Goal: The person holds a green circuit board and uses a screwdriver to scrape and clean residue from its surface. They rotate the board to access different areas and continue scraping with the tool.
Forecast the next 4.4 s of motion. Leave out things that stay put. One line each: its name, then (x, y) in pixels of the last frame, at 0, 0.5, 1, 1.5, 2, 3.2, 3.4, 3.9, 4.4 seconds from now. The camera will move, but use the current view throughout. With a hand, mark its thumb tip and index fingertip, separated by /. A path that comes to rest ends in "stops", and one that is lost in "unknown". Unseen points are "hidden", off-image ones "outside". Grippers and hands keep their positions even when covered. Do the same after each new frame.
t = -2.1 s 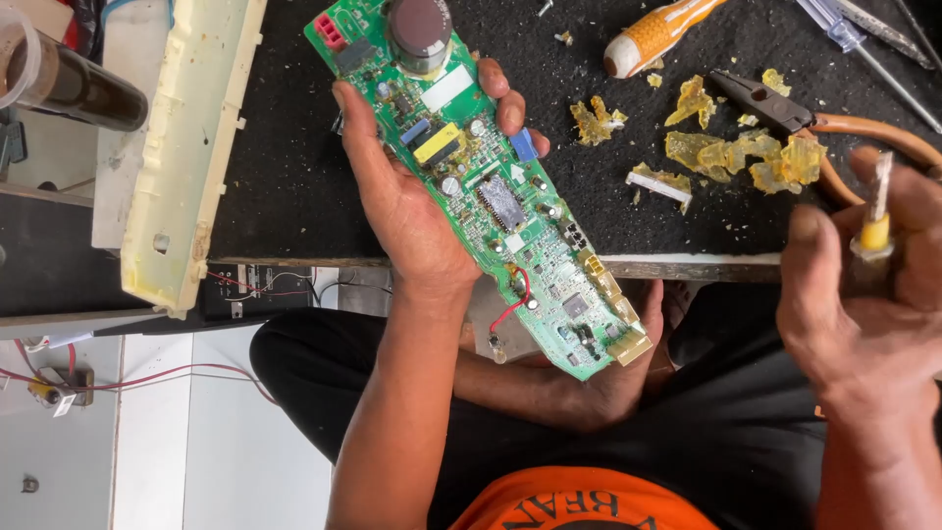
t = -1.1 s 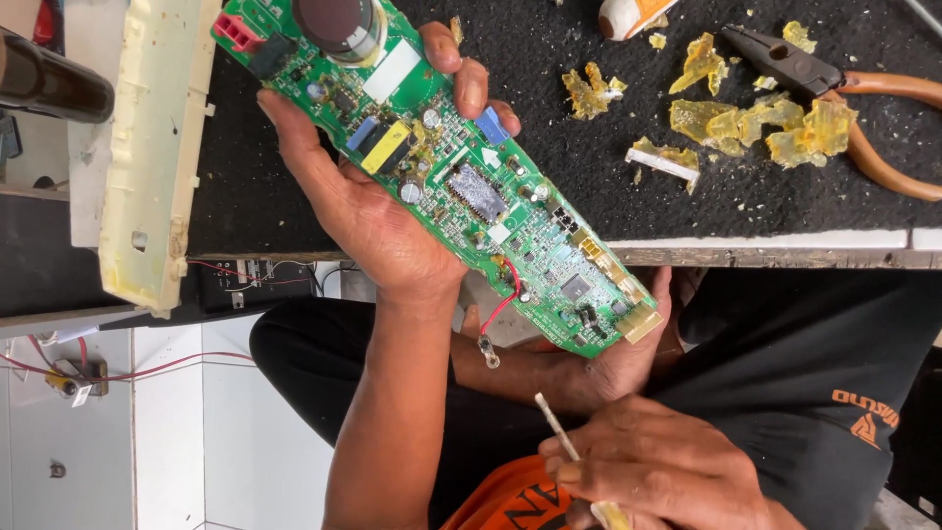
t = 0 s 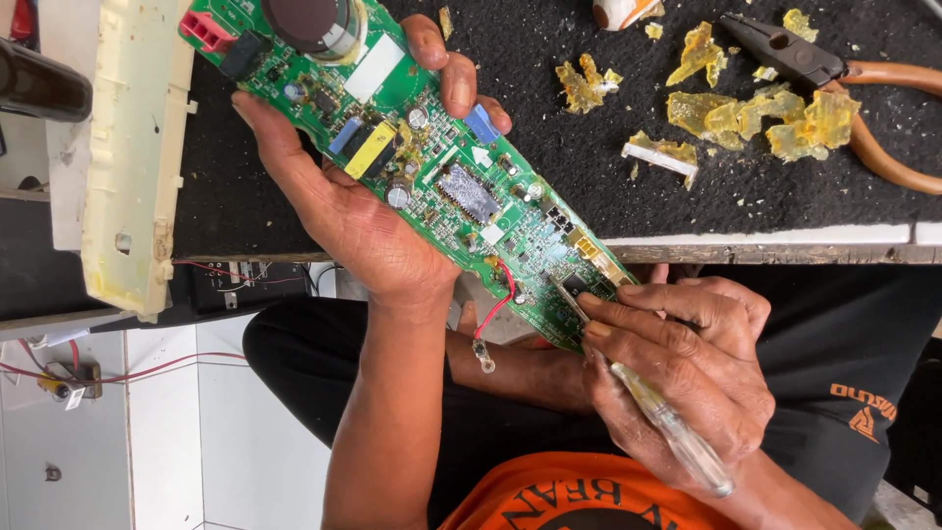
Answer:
clear-handled screwdriver with yellow collar: (640, 393) (639, 394) (631, 400) (616, 409) (616, 408) (627, 406) (622, 434) (635, 442) (650, 434)
left hand: (244, 100)/(409, 61) (250, 98)/(406, 56) (252, 97)/(406, 52) (252, 97)/(406, 52) (252, 96)/(405, 54) (256, 96)/(406, 46) (256, 93)/(401, 51) (244, 99)/(411, 61) (230, 111)/(387, 62)
right hand: (591, 368)/(586, 334) (597, 354)/(583, 339) (586, 364)/(583, 335) (581, 369)/(577, 354) (591, 367)/(574, 342) (590, 373)/(578, 336) (573, 398)/(560, 370) (591, 407)/(588, 387) (603, 393)/(613, 382)

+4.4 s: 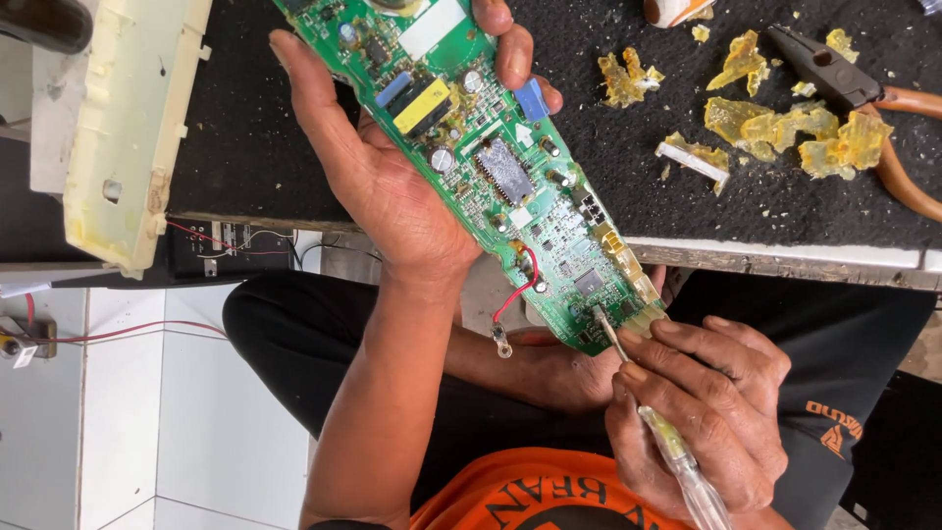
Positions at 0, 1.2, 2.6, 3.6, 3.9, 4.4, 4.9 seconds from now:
clear-handled screwdriver with yellow collar: (662, 433) (637, 449) (621, 481) (630, 471) (631, 488) (658, 460) (665, 453)
left hand: (284, 48)/(468, 15) (286, 47)/(457, 30) (314, 42)/(448, 43) (318, 42)/(469, 37) (316, 38)/(468, 43) (319, 37)/(459, 49) (319, 35)/(475, 22)
right hand: (617, 389)/(628, 379) (593, 406)/(598, 389) (583, 442)/(578, 419) (584, 431)/(583, 419) (574, 461)/(579, 432) (600, 419)/(619, 400) (613, 414)/(626, 393)

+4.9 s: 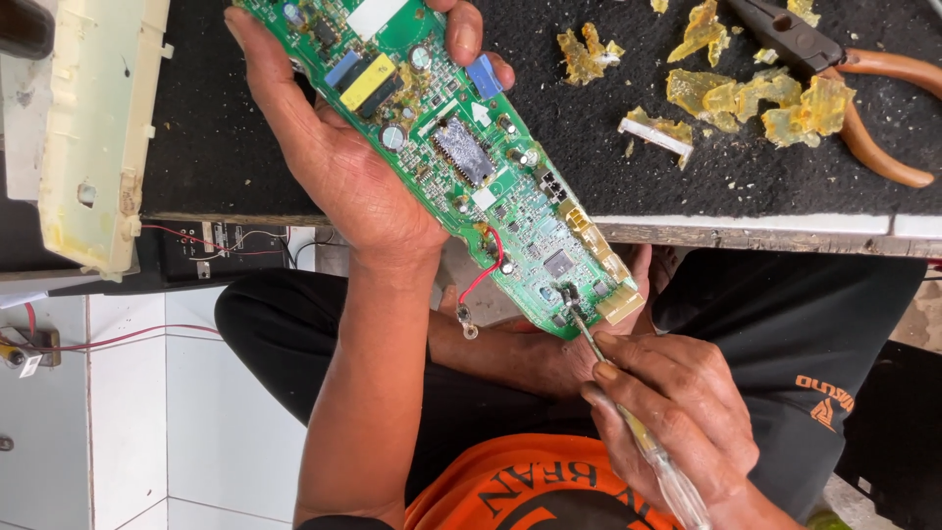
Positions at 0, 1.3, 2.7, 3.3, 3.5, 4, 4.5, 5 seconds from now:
green circuit board: (418, 119) (410, 121) (178, 203) hidden hidden (353, 334) (173, 460) hidden
clear-handled screwdriver with yellow collar: (637, 430) (722, 356) (662, 424) (659, 469) (663, 474) (679, 487) (682, 500) (729, 407)
left hand: (237, 17)/outside (237, 3)/outside outside/(198, 72) unknown
right hand: (586, 394)/(599, 372) (657, 368)/(683, 330) (634, 418)/(653, 367) (608, 442)/(619, 398) (614, 443)/(619, 396) (617, 440)/(596, 402) (614, 453)/(584, 407) (661, 395)/(639, 361)

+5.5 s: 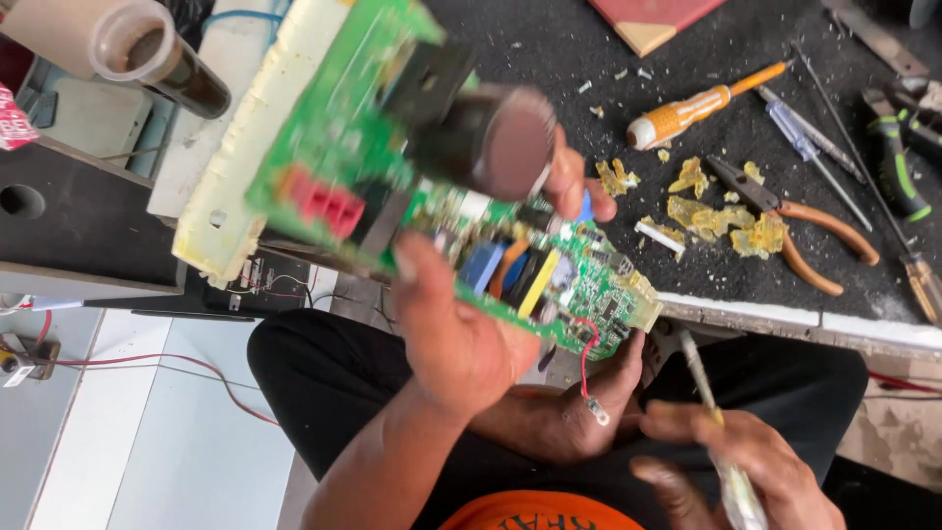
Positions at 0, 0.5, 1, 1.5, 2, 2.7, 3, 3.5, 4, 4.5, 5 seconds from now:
green circuit board: (493, 236) (545, 129) (606, 106) (620, 96) (595, 112) (611, 101) (610, 92) (592, 93) (598, 114) (598, 114) (608, 109)
clear-handled screwdriver with yellow collar: (721, 442) (684, 395) (704, 319) (691, 297) (677, 288) (662, 291) (642, 291) (653, 304) (652, 292) (624, 293) (624, 296)
left hand: (408, 250)/(551, 168) (465, 123)/(612, 41) (547, 68)/(663, 125) (578, 44)/(674, 120) (555, 62)/(653, 130) (536, 76)/(665, 83) (544, 57)/(653, 83) (511, 67)/(641, 88) (517, 99)/(665, 88) (520, 103)/(650, 95) (539, 88)/(657, 94)
right hand: (631, 461)/(690, 414) (669, 425)/(681, 372) (682, 337)/(678, 298) (691, 322)/(672, 273) (690, 316)/(661, 268) (659, 307)/(645, 279) (646, 309)/(636, 289) (661, 334)/(665, 299) (663, 323)/(653, 282) (640, 310)/(615, 283) (652, 306)/(604, 279)

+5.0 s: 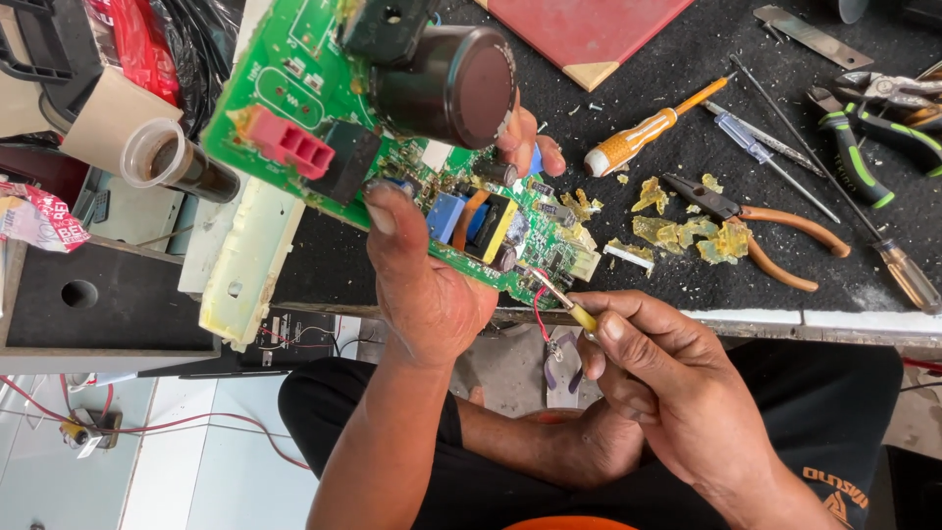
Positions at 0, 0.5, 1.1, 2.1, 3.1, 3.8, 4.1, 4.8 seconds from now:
green circuit board: (459, 191) (448, 206) (423, 245) (387, 267) (451, 300) (495, 304) (489, 288) (506, 256)
clear-handled screwdriver with yellow collar: (586, 319) (620, 291) (570, 290) (633, 357) (713, 388) (646, 403) (665, 383) (666, 359)
left hand: (380, 196)/(515, 166) (361, 218)/(497, 146) (329, 278)/(434, 176) (248, 285)/(384, 210) (311, 276)/(422, 227) (369, 277)/(411, 218) (345, 254)/(398, 197) (350, 182)/(454, 107)
right hand: (611, 327)/(568, 305) (568, 311)/(583, 287) (533, 307)/(536, 302) (595, 356)/(605, 337) (667, 381)/(689, 339) (609, 412)/(618, 368) (626, 391)/(638, 351) (638, 373)/(639, 347)

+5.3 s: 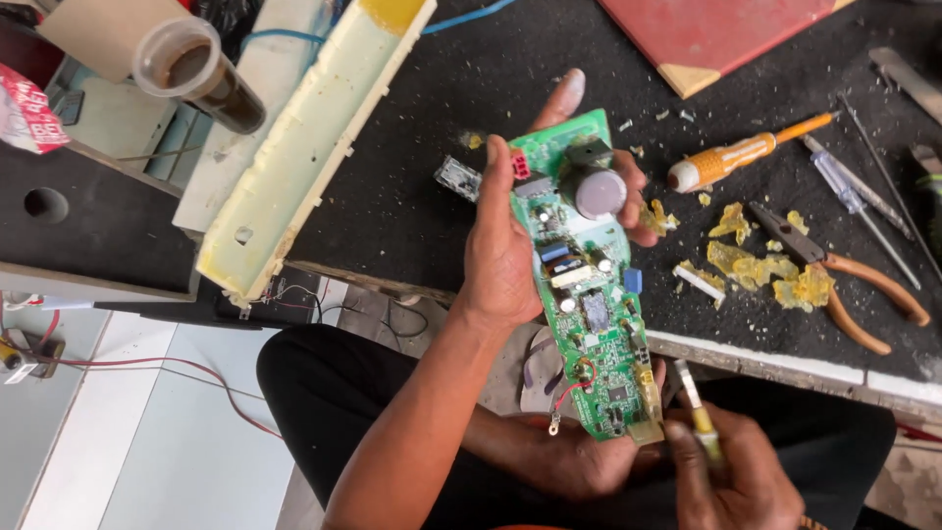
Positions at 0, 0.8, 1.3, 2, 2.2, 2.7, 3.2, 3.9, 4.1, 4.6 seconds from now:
green circuit board: (589, 274) (576, 293) (570, 301) (564, 303) (567, 303) (566, 303) (565, 307) (577, 300) (564, 303) (565, 297)
clear-handled screwdriver with yellow collar: (702, 423) (625, 372) (609, 366) (588, 356) (582, 352) (607, 367) (590, 357) (579, 341) (587, 358) (588, 359)
left hand: (498, 140)/(578, 71) (466, 186)/(540, 109) (463, 189)/(554, 117) (466, 188)/(568, 121) (469, 188)/(571, 121) (465, 188)/(572, 122) (465, 191)/(577, 123) (508, 228)/(492, 186) (475, 184)/(580, 123) (468, 181)/(571, 123)
right hand: (677, 420)/(692, 397) (627, 405)/(623, 361) (630, 389)/(600, 350) (614, 390)/(585, 352) (610, 398)/(584, 356) (631, 393)/(617, 363) (621, 388)/(592, 350) (630, 378)/(580, 344) (615, 396)/(593, 356) (612, 398)/(599, 360)

